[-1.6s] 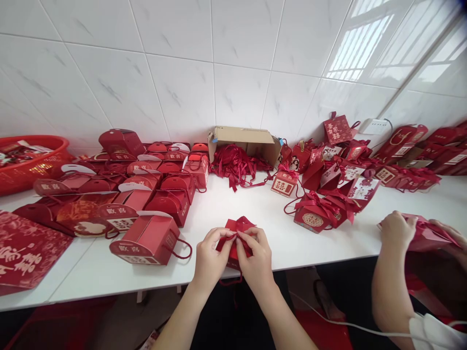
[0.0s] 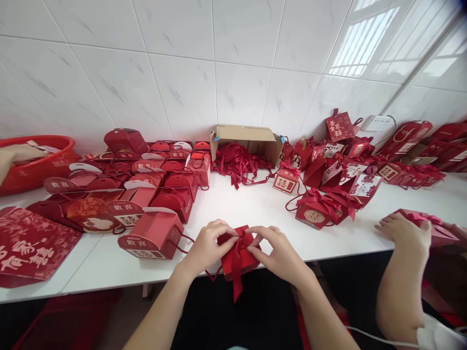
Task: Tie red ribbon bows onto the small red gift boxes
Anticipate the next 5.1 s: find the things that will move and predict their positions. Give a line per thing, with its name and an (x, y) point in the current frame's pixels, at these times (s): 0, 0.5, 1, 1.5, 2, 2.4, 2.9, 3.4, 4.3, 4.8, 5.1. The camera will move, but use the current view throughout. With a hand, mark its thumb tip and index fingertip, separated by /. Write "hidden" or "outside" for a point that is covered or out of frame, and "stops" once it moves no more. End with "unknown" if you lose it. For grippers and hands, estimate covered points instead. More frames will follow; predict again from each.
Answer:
red ribbon tied in a bow: (239, 243) (238, 245) (234, 247) (234, 248) (234, 249) (231, 247) (230, 250) (231, 250) (241, 243) stops
left hand: (236, 238)/(238, 239) (234, 239)/(239, 243) (230, 233)/(235, 233) (233, 239)/(236, 241) (232, 238)/(235, 239) (230, 236)/(234, 238) (230, 238)/(230, 241) (235, 248)/(232, 248) (240, 235)/(229, 240) (243, 240)/(231, 242) (242, 236)/(235, 241)
right hand: (249, 248)/(244, 236) (247, 237)/(234, 237) (252, 247)/(232, 252) (253, 245)/(232, 252) (251, 245)/(232, 253) (249, 246)/(230, 249) (248, 247)/(230, 251) (250, 247)/(231, 255) (250, 237)/(253, 236) (250, 232)/(257, 234) (248, 232)/(257, 234)

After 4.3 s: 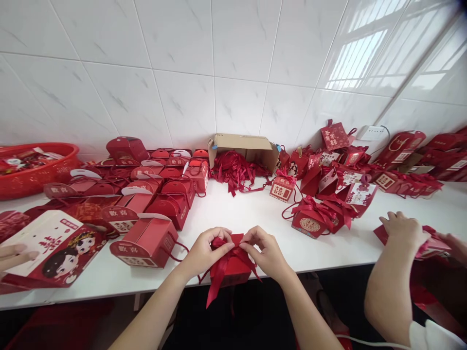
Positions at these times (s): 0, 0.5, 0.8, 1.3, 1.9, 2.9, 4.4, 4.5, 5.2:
small red gift box with gold emblem: (233, 261) (231, 261) (231, 261) (231, 258) (237, 254) (238, 257) (312, 211) stops
red ribbon tied in a bow: (231, 250) (232, 250) (232, 249) (235, 246) (240, 243) (243, 246) (317, 196) stops
small red gift box with rounded flaps: (147, 242) (147, 242) (147, 242) (147, 242) (147, 242) (147, 242) (147, 242) (147, 242) (207, 255)
left hand: (233, 242)/(221, 247) (235, 247)/(224, 250) (235, 243)/(228, 248) (236, 249)/(214, 247) (236, 247)/(231, 247) (239, 247)/(222, 243) unknown
right hand: (242, 244)/(245, 243) (243, 239)/(250, 241) (241, 239)/(250, 242) (244, 236)/(253, 239) (246, 245)/(248, 236) (254, 237)/(258, 242) (284, 227)/(308, 218) (270, 234)/(288, 221) (254, 195)/(256, 190)

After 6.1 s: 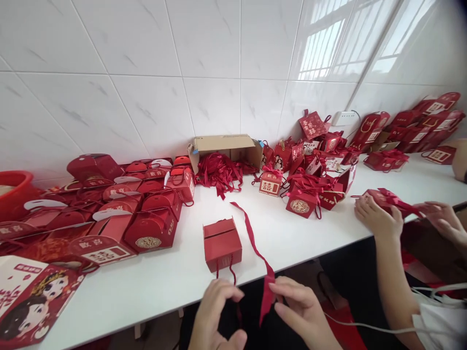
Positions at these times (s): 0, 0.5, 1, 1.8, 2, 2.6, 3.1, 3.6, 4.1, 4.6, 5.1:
small red gift box with rounded flaps: (222, 244) (222, 244) (222, 244) (226, 249) (228, 251) (230, 249) (231, 252) (232, 257) (224, 255) (223, 260) (225, 263)
long red satin ribbon: (260, 256) (261, 257) (259, 248) (251, 236) (251, 240) (250, 238) (249, 235) (245, 231) (271, 257) (230, 271) (228, 275)
left hand: (238, 324)/(237, 305) (249, 306)/(247, 317) (245, 273)/(244, 279) (224, 245)/(226, 241) (224, 245)/(228, 243) (230, 244)/(238, 239) (231, 240)/(238, 240) (229, 232)/(234, 227) (204, 249)/(201, 240) (204, 253)/(198, 242) (206, 255)/(199, 246)
right hand: (278, 306)/(273, 289) (265, 297)/(255, 281) (260, 274)/(264, 285) (255, 233)/(258, 246) (256, 238)/(258, 252) (254, 236)/(253, 250) (245, 238)/(247, 252) (239, 238)/(237, 230) (312, 245)/(306, 248) (219, 241)/(219, 248) (217, 240)/(225, 251)

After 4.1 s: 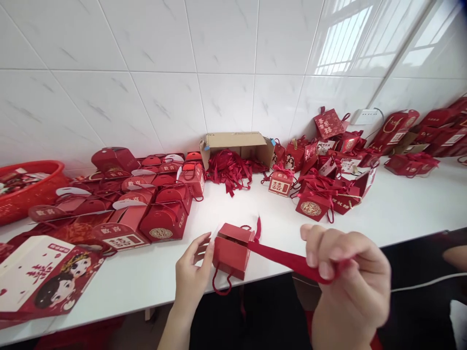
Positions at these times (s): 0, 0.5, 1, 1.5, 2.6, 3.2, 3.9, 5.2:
small red gift box with rounded flaps: (233, 251) (230, 255) (232, 259) (236, 260) (244, 251) (244, 250) (242, 252) (241, 253)
long red satin ribbon: (285, 259) (238, 266) (237, 270) (241, 274) (244, 239) (242, 239) (241, 240) (241, 246)
left hand: (214, 243)/(211, 234) (214, 247)/(208, 236) (216, 249)/(209, 239) (216, 251)/(217, 246) (225, 235)/(225, 241) (224, 237)/(213, 250) (221, 235)/(211, 250) (217, 246)/(210, 260)
right hand: (329, 250)/(322, 253) (228, 237)/(229, 243) (227, 235)/(234, 247) (226, 236)/(229, 248) (266, 246)/(262, 241) (268, 246)/(262, 236) (268, 244)/(267, 241) (270, 249)/(268, 251)

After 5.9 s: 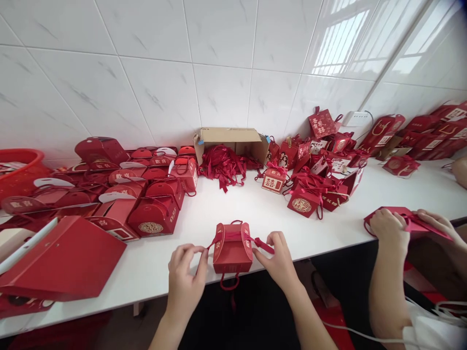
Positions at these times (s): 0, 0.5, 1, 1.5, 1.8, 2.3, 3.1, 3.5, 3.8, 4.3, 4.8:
small red gift box with rounded flaps: (233, 248) (236, 248) (236, 248) (236, 249) (235, 248) (238, 249) (237, 250) (237, 254) (237, 259) stops
long red satin ribbon: (233, 236) (234, 235) (235, 236) (234, 238) (233, 237) (237, 235) (234, 235) (235, 238) (237, 239) (244, 192) (244, 207)
left hand: (208, 256)/(208, 252) (204, 246)/(207, 238) (191, 246)/(195, 245) (195, 250)/(198, 249) (180, 246)/(181, 243) (170, 215)/(165, 213) (151, 212)/(151, 209) (180, 197)/(172, 191) (214, 192)/(209, 185) (243, 196)/(230, 178) (242, 207)/(238, 180)
right hand: (259, 246)/(268, 249) (270, 233)/(260, 235) (276, 234)/(278, 233) (266, 236)/(270, 235) (277, 233)/(280, 229) (301, 210)/(302, 210) (295, 214)/(299, 216) (292, 196)/(293, 195) (268, 187)/(263, 197) (250, 196)/(245, 193) (253, 203)/(241, 204)

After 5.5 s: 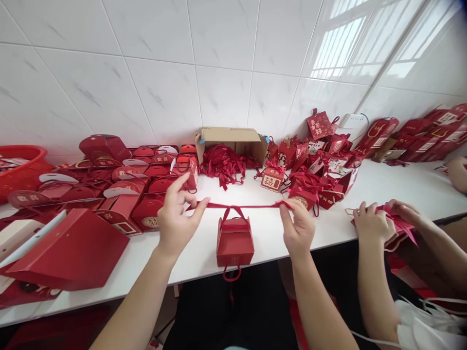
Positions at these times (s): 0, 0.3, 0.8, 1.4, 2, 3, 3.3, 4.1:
long red satin ribbon: (233, 207) (233, 231) (234, 231) (233, 233) (236, 236) (229, 233) (231, 232) (226, 228)
left hand: (208, 200)/(187, 175) (181, 229)/(172, 215) (220, 231)/(216, 223) (226, 236)/(212, 244) (223, 234)/(203, 247) (231, 233)/(230, 221) (221, 231)/(216, 226) (232, 227)/(232, 231)
right hand: (283, 208)/(278, 205) (298, 232)/(295, 238) (257, 224)/(256, 221) (245, 229)/(251, 240) (255, 232)/(261, 242) (238, 235)/(232, 233) (239, 233)/(233, 235) (231, 236)/(224, 234)

